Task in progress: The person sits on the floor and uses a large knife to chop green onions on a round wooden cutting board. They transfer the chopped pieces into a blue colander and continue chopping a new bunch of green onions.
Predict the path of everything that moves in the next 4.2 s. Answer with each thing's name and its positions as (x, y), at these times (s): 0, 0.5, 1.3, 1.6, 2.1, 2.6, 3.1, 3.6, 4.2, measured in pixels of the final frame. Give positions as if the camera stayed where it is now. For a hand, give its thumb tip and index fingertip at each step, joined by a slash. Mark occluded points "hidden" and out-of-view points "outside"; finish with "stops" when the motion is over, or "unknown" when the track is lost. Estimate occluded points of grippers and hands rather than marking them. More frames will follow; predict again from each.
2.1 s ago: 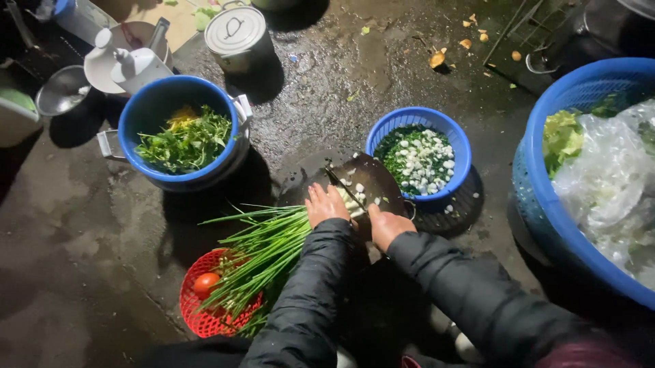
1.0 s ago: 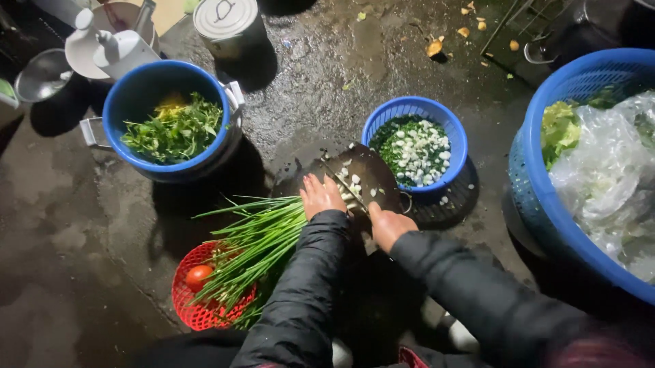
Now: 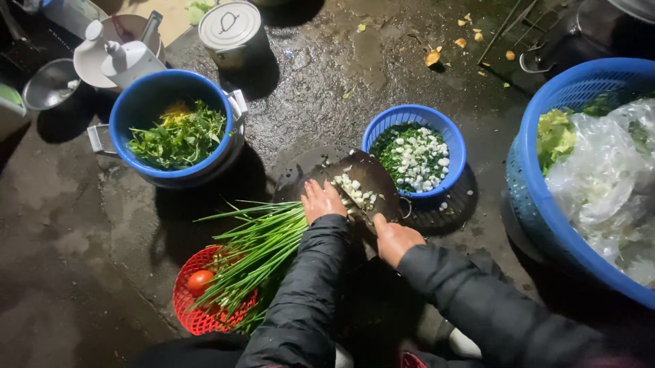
large dark kitchen knife: (356, 204) (356, 198) (350, 200) (353, 198) (349, 203) (340, 192) (383, 172) (381, 210) (356, 197)
left hand: (327, 190)/(324, 183) (325, 191)/(323, 181) (327, 188)/(324, 182) (328, 191)/(325, 183) (323, 187)/(319, 181) (329, 191)/(325, 182) (317, 203)/(311, 181) (331, 190)/(329, 195) (330, 190)/(327, 187)
right hand: (383, 237)/(379, 220) (381, 233)/(381, 216) (377, 234)/(373, 213) (377, 231)/(377, 213) (372, 240)/(369, 213) (365, 223)/(364, 204) (404, 206)/(407, 192) (401, 242)/(400, 223) (380, 231)/(379, 219)

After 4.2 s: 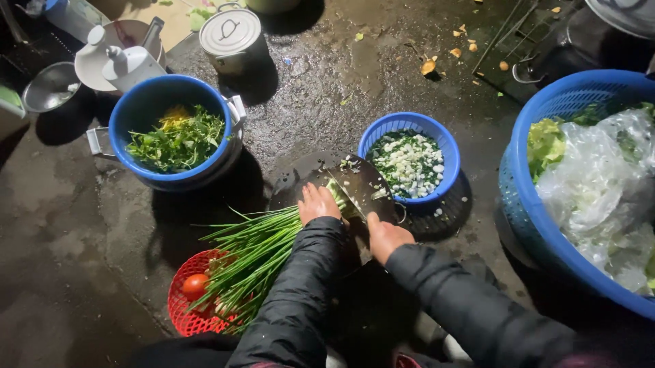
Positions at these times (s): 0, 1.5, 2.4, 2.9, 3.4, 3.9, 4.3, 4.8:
left hand: (325, 193)/(323, 190) (332, 204)/(326, 187) (326, 194)/(325, 185) stops

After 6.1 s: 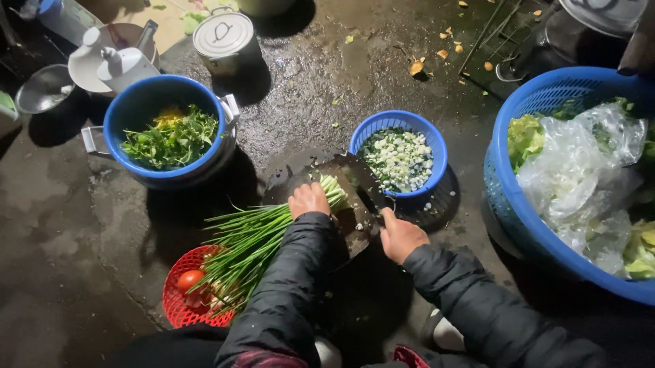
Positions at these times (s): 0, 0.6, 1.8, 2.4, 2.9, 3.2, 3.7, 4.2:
large dark kitchen knife: (365, 198) (349, 196) (351, 202) (343, 195) (349, 201) (339, 192) (336, 187) (344, 200)
left hand: (314, 190)/(315, 193) (318, 192)/(315, 181) stops
right hand: (382, 231)/(382, 213) (377, 228)/(375, 216) (375, 237)/(374, 219) (366, 229)/(364, 217) (374, 238)/(373, 217) (362, 223)/(359, 203) (358, 223)/(359, 210) (366, 231)/(366, 220)

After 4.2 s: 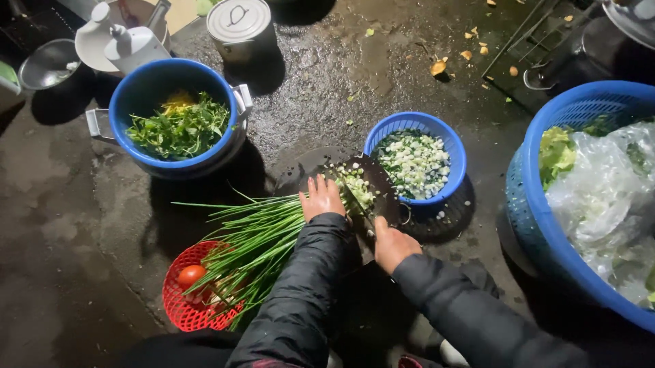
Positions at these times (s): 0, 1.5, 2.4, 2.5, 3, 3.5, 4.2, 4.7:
large dark kitchen knife: (359, 205) (355, 203) (347, 184) (382, 175) (373, 210) (368, 215) (361, 198) (353, 193)
right hand: (381, 240)/(381, 228) (377, 241)/(377, 230) (369, 216)/(372, 207) (391, 210)/(396, 201) (394, 249)/(394, 226) (391, 254)/(389, 233) (379, 234)/(380, 215) (375, 227)/(371, 213)

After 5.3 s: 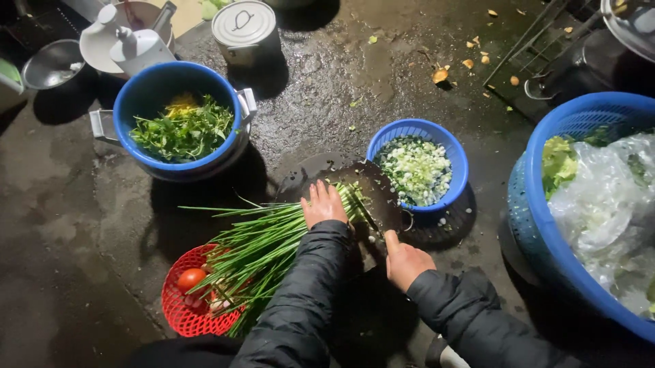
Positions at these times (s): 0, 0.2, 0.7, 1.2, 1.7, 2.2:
large dark kitchen knife: (368, 217) (361, 209) (352, 198) (367, 216) (356, 200) (364, 210)
left hand: (333, 199)/(331, 186) (333, 200)/(332, 186) (335, 196)/(333, 187) (333, 197)/(331, 186) (340, 209)/(334, 185) (352, 227)/(327, 183)
right hand: (392, 257)/(390, 232) (383, 244)/(380, 227) (373, 237)/(375, 216) (388, 255)/(389, 232) (375, 240)/(375, 215) (382, 245)/(386, 235)

